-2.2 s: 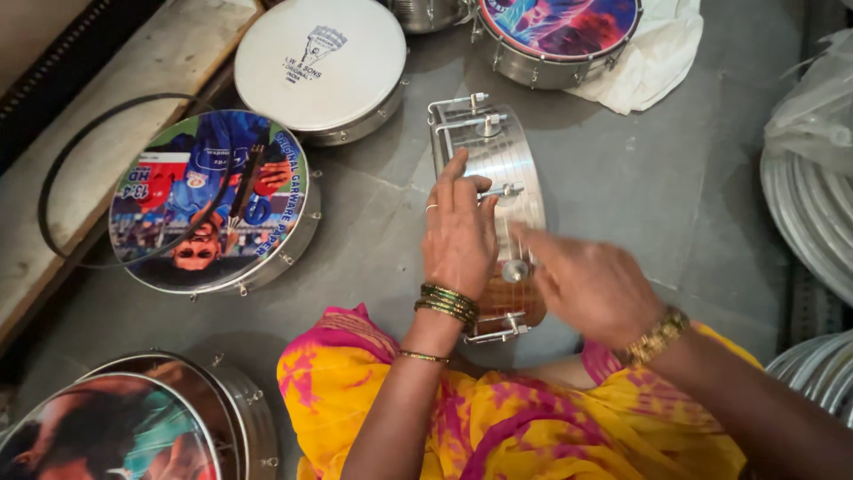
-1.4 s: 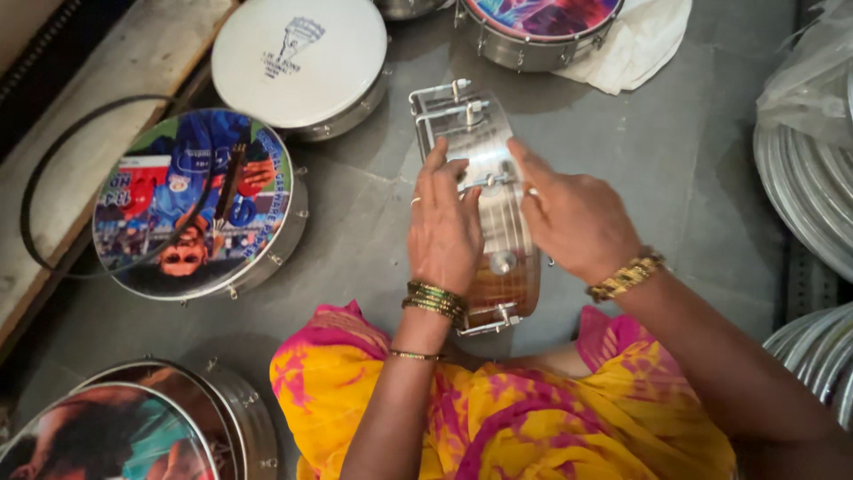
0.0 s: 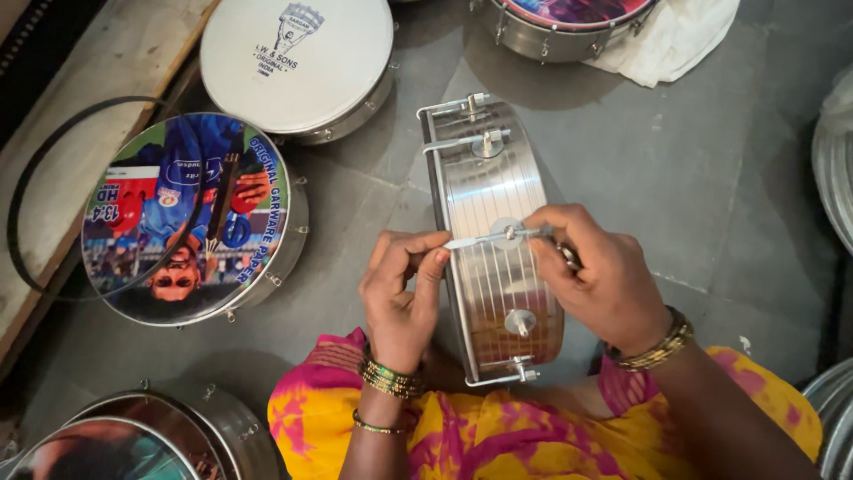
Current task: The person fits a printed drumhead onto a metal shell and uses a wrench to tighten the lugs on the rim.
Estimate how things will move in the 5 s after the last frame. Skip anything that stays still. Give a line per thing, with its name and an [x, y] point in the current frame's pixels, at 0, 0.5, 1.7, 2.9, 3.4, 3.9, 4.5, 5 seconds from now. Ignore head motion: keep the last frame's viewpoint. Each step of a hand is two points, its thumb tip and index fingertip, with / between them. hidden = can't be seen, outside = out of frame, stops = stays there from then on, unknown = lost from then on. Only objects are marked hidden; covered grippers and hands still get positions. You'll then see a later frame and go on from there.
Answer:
steel drum shell: [490, 243] [490, 243] [490, 243] [490, 243] [490, 243] [499, 252] [502, 250] [531, 292]
small steel wrench: [568, 255] [573, 255] [570, 252] [640, 237] hidden hidden hidden hidden
metal tension hook: [488, 239] [487, 241] [449, 238] hidden [557, 263] [567, 267] hidden hidden
metal tension hook: [461, 141] [461, 141] [461, 141] [461, 141] [461, 141] [474, 147] [483, 248] [508, 238]
left hand: [441, 249]/[440, 238] [441, 252]/[438, 240] [404, 257]/[407, 245] [572, 314]/[577, 282] [428, 223]/[423, 200] [466, 165]/[460, 142] [475, 257]/[463, 248] [504, 245]/[490, 233]
right hand: [534, 245]/[534, 213] [540, 248]/[536, 216] [537, 249]/[547, 228] [618, 250]/[618, 250] [566, 262]/[573, 261] [529, 312]/[532, 318] [525, 238]/[513, 238] [573, 223]/[582, 226]

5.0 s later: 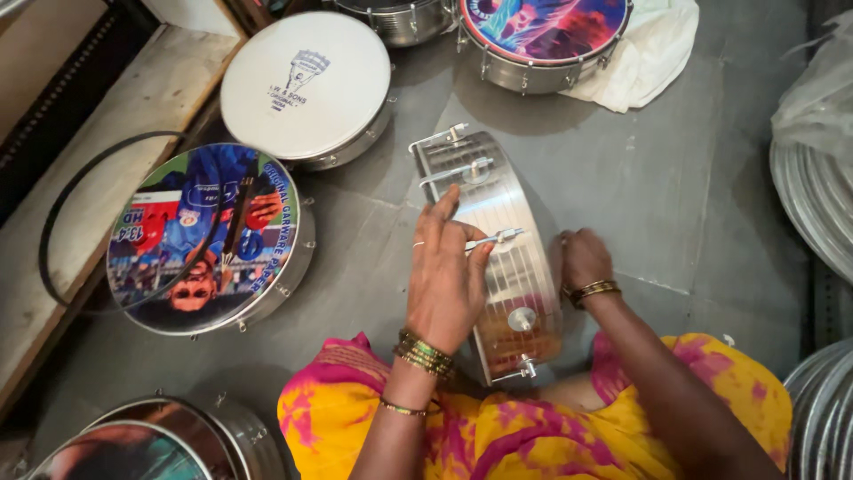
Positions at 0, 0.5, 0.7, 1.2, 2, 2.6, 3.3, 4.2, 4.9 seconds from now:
steel drum shell: [496, 256] [473, 307] [470, 313] [448, 274] [449, 287] [447, 280] [413, 284] [402, 285] [419, 285]
small steel wrench: hidden [617, 205] [575, 198] [523, 179] [521, 277] [523, 191] [546, 250] [533, 180] [527, 228]
metal tension hook: [490, 240] [494, 237] [500, 238] [493, 235] [495, 239] [493, 236] [515, 222] [499, 233] [487, 235]
left hand: [488, 247]/[475, 237] [494, 244]/[478, 233] [493, 244]/[480, 233] [494, 241]/[480, 228] [490, 241]/[475, 232] [493, 241]/[475, 230] [515, 227]/[499, 218] [497, 239]/[481, 231] [491, 240]/[476, 230]
right hand: [558, 239]/[567, 242] [640, 170]/[649, 140] [581, 149]/[586, 119] [498, 135]/[495, 123] [516, 313]/[511, 315] [512, 140]/[502, 130] [550, 287]/[549, 296] [526, 117]/[517, 118] [523, 216]/[522, 208]

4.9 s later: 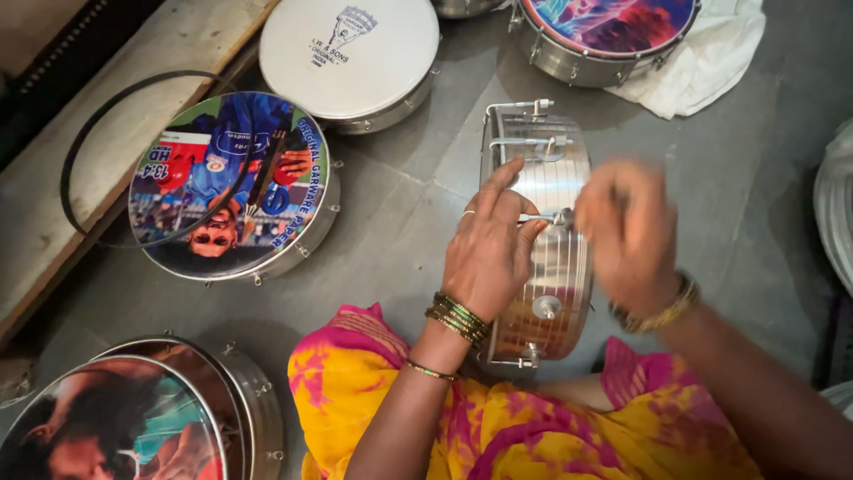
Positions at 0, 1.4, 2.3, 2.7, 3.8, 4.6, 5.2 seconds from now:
small steel wrench: [589, 213] [572, 265] [569, 190] [569, 280] [566, 248] [569, 175] [587, 264]
right hand: [586, 200]/[588, 191] [564, 305]/[567, 309] [571, 132]/[564, 122] [564, 321]/[553, 322] [579, 271]/[582, 276] [553, 125]/[541, 116] [593, 296]/[589, 296]

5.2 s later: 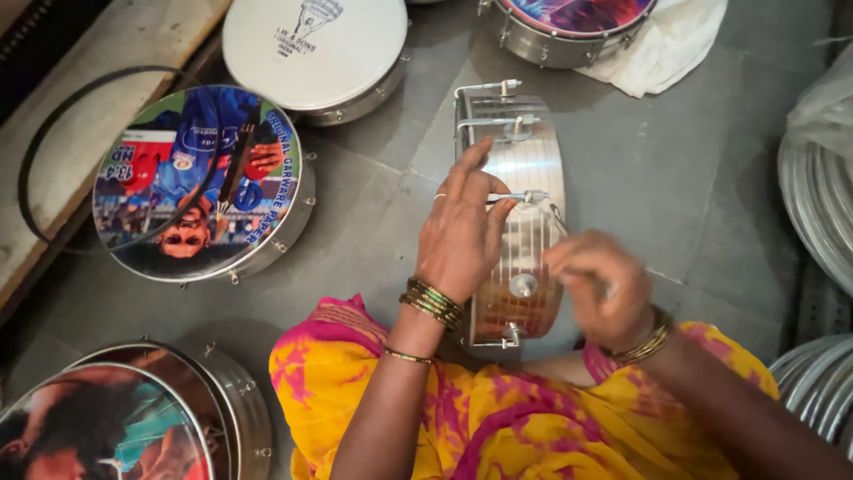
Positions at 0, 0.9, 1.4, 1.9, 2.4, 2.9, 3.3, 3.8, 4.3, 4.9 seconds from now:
small steel wrench: [561, 229] [571, 170] [688, 228] [559, 224] [573, 216] [569, 250] [565, 252] [561, 255] [557, 240] [570, 251]
metal tension hook: [510, 197] [509, 193] [504, 201] [499, 197] [502, 202] [503, 201] [501, 202] [501, 204] [495, 202] [491, 199]
left hand: [510, 203]/[496, 191] [510, 200]/[497, 187] [510, 205]/[468, 165] [492, 213]/[460, 179] [494, 213]/[460, 189] [497, 214]/[462, 194] [496, 215]/[462, 197] [496, 215]/[461, 197] [489, 214]/[454, 195] [483, 213]/[452, 197]
right hand: [568, 260]/[565, 261] [572, 147]/[579, 131] [671, 198]/[658, 203] [551, 226]/[541, 176] [551, 206]/[548, 176] [555, 247]/[543, 193] [559, 245]/[549, 187] [554, 253]/[546, 185] [553, 239]/[545, 174] [548, 252]/[538, 186]

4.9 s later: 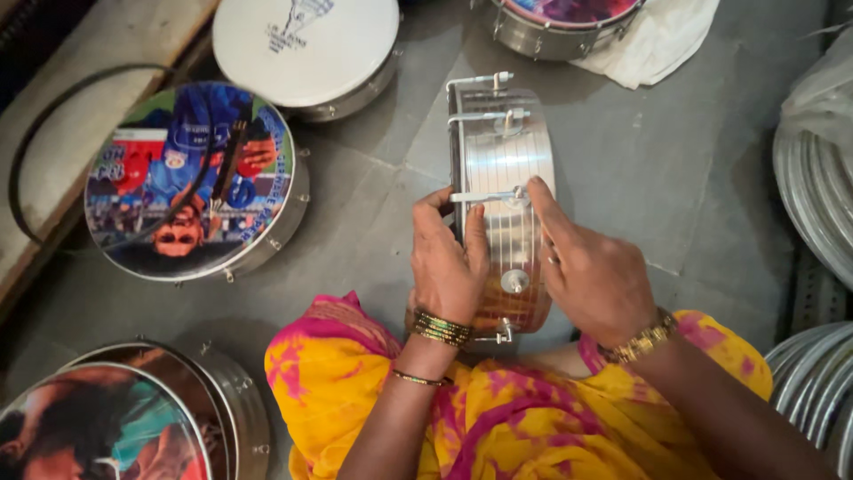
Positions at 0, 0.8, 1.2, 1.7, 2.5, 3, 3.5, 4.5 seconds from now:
steel drum shell: [501, 213] [514, 216] [515, 218] [524, 210] [516, 183] stops
small steel wrench: [565, 248] [584, 263] [576, 233] [587, 217] [599, 228] [594, 230] [597, 233] [670, 268]
metal tension hook: [485, 196] [496, 198] [497, 196] [502, 197] [500, 213] [499, 218] [498, 221] [570, 262]
left hand: [478, 210]/[446, 194] [482, 212]/[454, 198] [482, 210]/[453, 196] [485, 205]/[462, 188] [463, 208]/[456, 204] [461, 209]/[454, 210] [459, 210]/[452, 212] [578, 249]/[556, 234]
right hand: [543, 249]/[532, 182] [554, 249]/[549, 204] [546, 216]/[550, 189] [554, 204]/[559, 181] [555, 215]/[551, 195] [557, 223]/[553, 199] [557, 226]/[553, 199] [621, 277]/[596, 264]

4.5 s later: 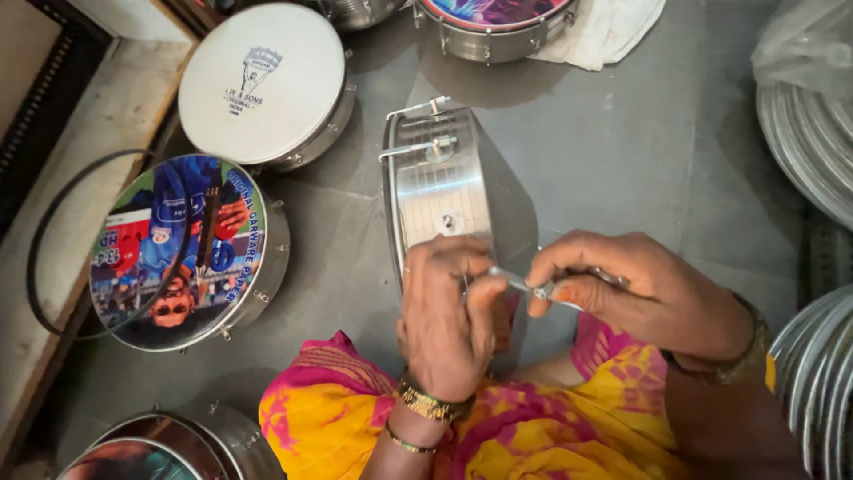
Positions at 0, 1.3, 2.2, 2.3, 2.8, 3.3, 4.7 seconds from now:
steel drum shell: [443, 207] [466, 250] [469, 230] [456, 227] [462, 233] stops
small steel wrench: [602, 277] hidden hidden hidden [580, 183] [477, 173] [506, 184]
metal tension hook: [513, 280] [550, 280] stops
left hand: [503, 275]/[480, 263] [418, 188]/[411, 162] [440, 240]/[425, 229] [439, 236]/[424, 226] [441, 222]/[424, 213] stops
right hand: [556, 293]/[532, 282] [530, 334]/[519, 323] [534, 236]/[538, 232] [550, 222]/[555, 214] [607, 94]/[590, 97] [461, 84]/[455, 94] [524, 141]/[529, 115]

